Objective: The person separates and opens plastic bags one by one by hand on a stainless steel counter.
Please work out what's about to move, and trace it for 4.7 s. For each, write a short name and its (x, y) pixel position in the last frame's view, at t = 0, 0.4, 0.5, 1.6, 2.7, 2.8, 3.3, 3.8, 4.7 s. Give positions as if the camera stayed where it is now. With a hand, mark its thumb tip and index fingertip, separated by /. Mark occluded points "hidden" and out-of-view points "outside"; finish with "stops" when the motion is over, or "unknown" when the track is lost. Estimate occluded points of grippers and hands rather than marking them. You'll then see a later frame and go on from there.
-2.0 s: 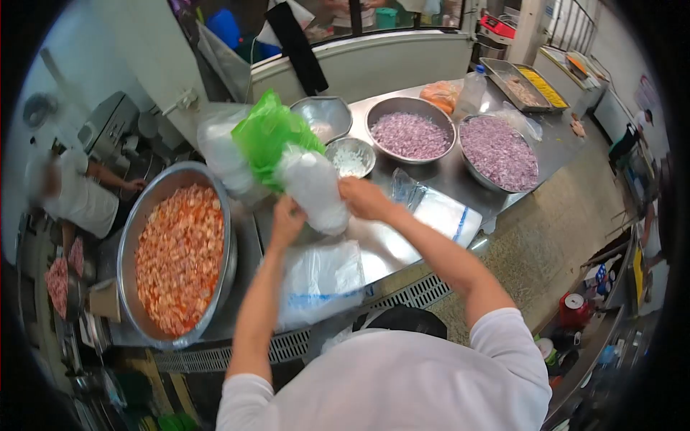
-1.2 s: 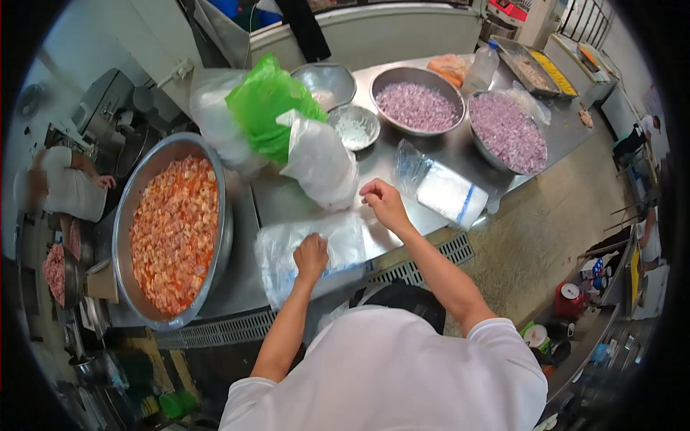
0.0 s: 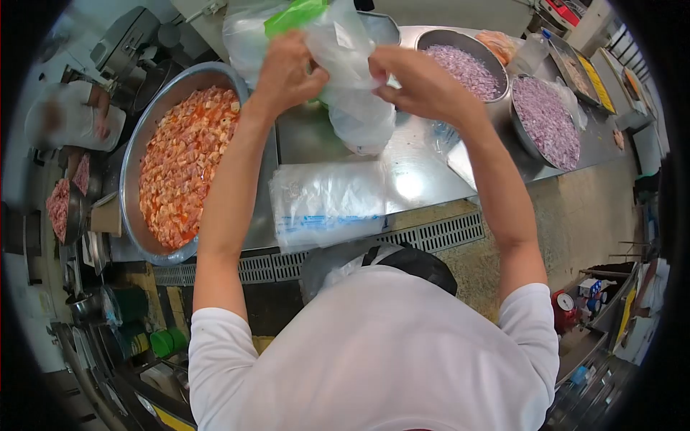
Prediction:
clear plastic bag: (343, 48) (360, 100) (362, 99) (371, 82) hidden hidden hidden hidden hidden
clear plastic bag: hidden hidden hidden (394, 133) (358, 94) (358, 94) (358, 94) hidden hidden
clear plastic bag: hidden hidden hidden hidden (356, 195) (353, 197) (380, 146) (362, 95) (362, 93)
left hand: (325, 75)/(324, 66) (342, 130)/(336, 118) (348, 134)/(338, 122) (334, 134)/(336, 147) (347, 191)/(347, 193) (347, 190)/(347, 192) (335, 165)/(341, 174) (342, 122)/(339, 120) (350, 185)/(349, 186)
right hand: (385, 94)/(392, 84) (396, 122)/(394, 117) (397, 126)/(394, 121) (434, 109)/(451, 113) (377, 181)/(376, 178) (365, 196)/(365, 193) (417, 114)/(430, 117) (397, 117)/(390, 104) (362, 195)/(368, 191)

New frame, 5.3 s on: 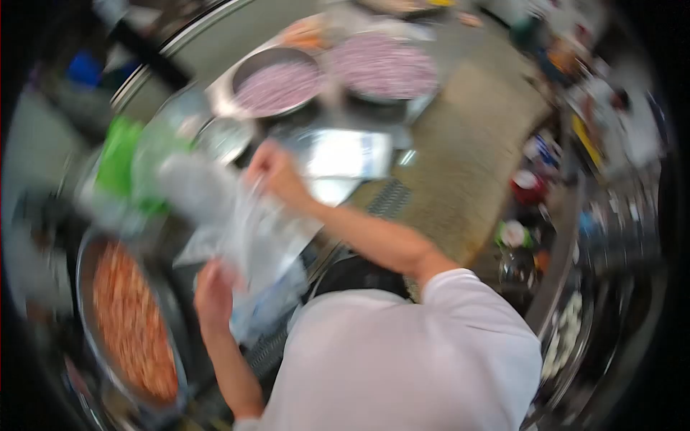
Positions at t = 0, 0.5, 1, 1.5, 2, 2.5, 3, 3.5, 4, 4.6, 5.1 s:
clear plastic bag: (248, 232) (195, 186) (195, 185) (195, 185) (195, 185) (195, 185) (195, 185) hidden hidden hidden hidden
clear plastic bag: hidden hidden (248, 270) (247, 271) (243, 266) (233, 253) (247, 253) (118, 163) (189, 183) (199, 185) (199, 185)
left hand: (205, 266)/(216, 261) (194, 215)/(191, 211) (255, 259)/(248, 264) (232, 261)/(234, 266) (232, 260)/(238, 259) (217, 258)/(225, 254) (210, 269)/(220, 269) (133, 206)/(133, 201) (198, 218)/(188, 208) (248, 256)/(251, 260) (240, 258)/(236, 254)
right hand: (245, 182)/(256, 180) (227, 185)/(221, 180) (252, 183)/(241, 176) (267, 265)/(268, 258) (252, 264)/(265, 256) (251, 249)/(263, 241) (270, 224)/(267, 216) (170, 186)/(165, 173) (231, 191)/(226, 190) (270, 248)/(265, 243) (259, 259)/(261, 254)

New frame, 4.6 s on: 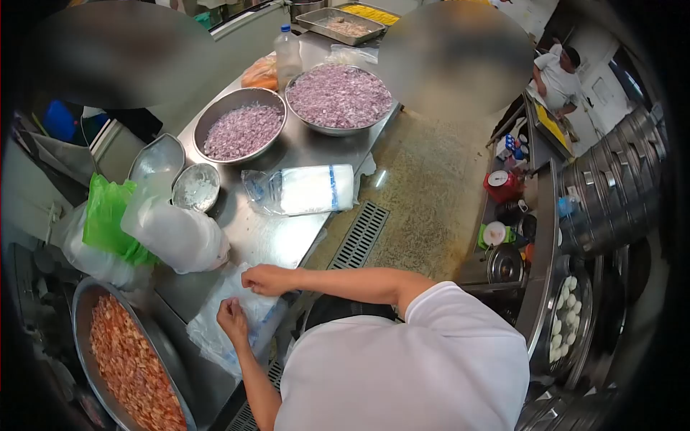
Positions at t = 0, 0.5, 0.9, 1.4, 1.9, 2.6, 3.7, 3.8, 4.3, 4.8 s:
clear plastic bag: (239, 307) (235, 309) (227, 298) (119, 212) (188, 232) (182, 228) hidden hidden hidden hidden
clear plastic bag: hidden hidden hidden hidden hidden (236, 312) (160, 222) (178, 231) stops
left hand: (235, 298)/(238, 301) (227, 301)/(223, 297) (209, 304)/(215, 300) (124, 246)/(121, 238) (193, 260)/(183, 259) (230, 306)/(233, 309) (162, 257)/(158, 256) (176, 262)/(171, 259) (221, 287)/(218, 293) (230, 304)/(231, 305)
right hand: (253, 288)/(249, 284) (245, 299)/(246, 295) (235, 285)/(246, 284) (155, 241)/(151, 225) (212, 234)/(205, 232) (249, 301)/(239, 290) (197, 225)/(189, 222) (207, 226)/(200, 226) (218, 215)/(208, 215) (250, 301)/(249, 294)

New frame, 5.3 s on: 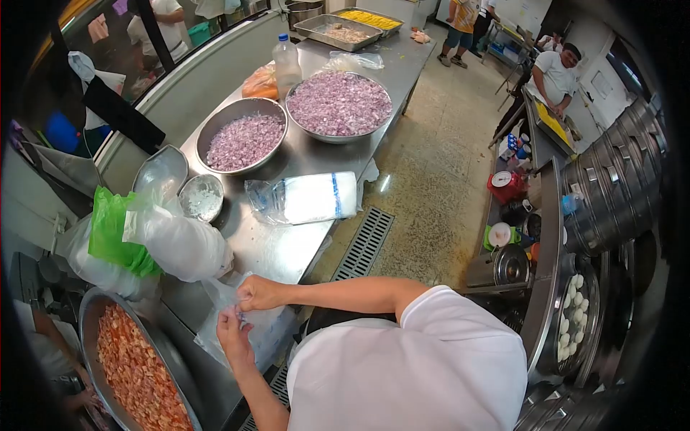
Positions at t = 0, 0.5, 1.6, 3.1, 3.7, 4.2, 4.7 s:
clear plastic bag: (235, 302) (116, 246) (179, 235) (183, 243) (188, 241) (191, 242) (197, 245)
left hand: (216, 314)/(227, 314) (128, 266)/(126, 263) (175, 258)/(167, 238) (174, 244)/(178, 241) (178, 250)/(182, 244) (199, 275)/(193, 265) (244, 301)/(239, 301)
right hand: (241, 309)/(256, 301) (153, 251)/(150, 240) (187, 215)/(187, 209) (206, 224)/(205, 222) (198, 231)/(200, 224) (219, 237)/(216, 225) (250, 245)/(246, 239)

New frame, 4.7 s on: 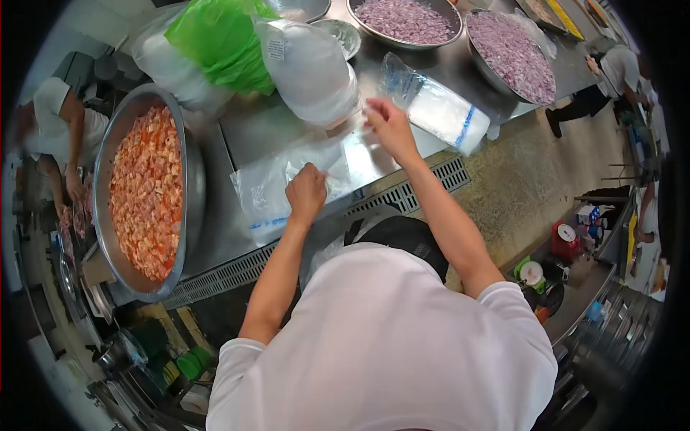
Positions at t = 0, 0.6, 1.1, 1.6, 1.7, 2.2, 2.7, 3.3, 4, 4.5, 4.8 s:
clear plastic bag: (302, 181) (303, 179) (289, 189) (287, 189) (284, 189) (297, 192) (301, 197) (284, 190) (294, 181) (301, 174) (301, 174)
clear plastic bag: hidden hidden hidden hidden hidden hidden hidden (304, 273) (264, 15) (307, 75) (309, 68)
left hand: (315, 164)/(309, 161) (267, 167)/(269, 162) (227, 255)/(237, 253) (295, 259)/(298, 258) (304, 254)/(307, 253) (336, 235)/(330, 231) (328, 233)/(324, 233) (273, 259)/(276, 257) (237, 47)/(229, 45) (294, 108)/(283, 92) (274, 136)/(270, 128)
right hand: (366, 113)/(363, 104) (323, 168)/(324, 167) (318, 166)/(324, 169) (319, 165)/(325, 169) (319, 166)/(324, 170) (332, 172)/(333, 170) (338, 170)/(337, 156) (313, 189)/(323, 187) (338, 45)/(338, 29) (359, 94)/(353, 87) (362, 109)/(360, 100)

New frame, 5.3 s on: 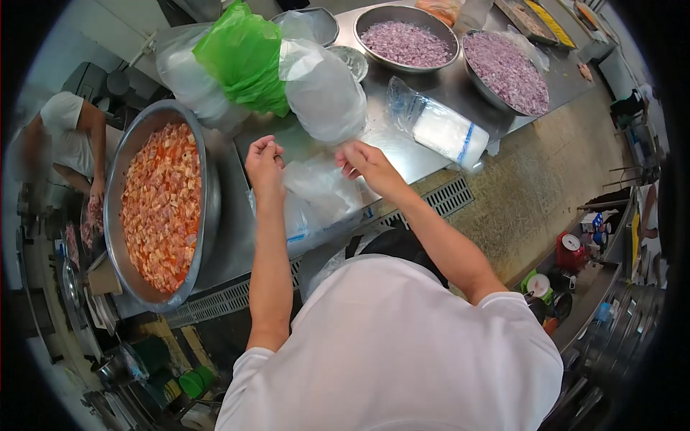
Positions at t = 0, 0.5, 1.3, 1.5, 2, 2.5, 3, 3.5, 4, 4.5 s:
clear plastic bag: (318, 185) (310, 184) (334, 193) (329, 180) (374, 134) (326, 92) (320, 92) stops
clear plastic bag: hidden hidden hidden hidden hidden hidden (309, 203) (321, 195) (313, 199) (322, 192)
left hand: (272, 141)/(272, 138) (266, 155)/(266, 150) (315, 189)/(312, 188) (318, 180)/(322, 178) (310, 162)/(322, 180) (302, 109)/(298, 103) (324, 185)/(322, 188) (310, 177)/(309, 178) (309, 187)/(313, 195) (307, 192)/(310, 194)
right hand: (338, 167)/(334, 157) (332, 201)/(337, 194) (341, 173)/(357, 180) (342, 175)/(364, 180) (419, 93)/(430, 80) (365, 102)/(358, 96) (377, 122)/(370, 113) (338, 189)/(340, 184) (326, 190)/(336, 190) (329, 181)/(339, 185)

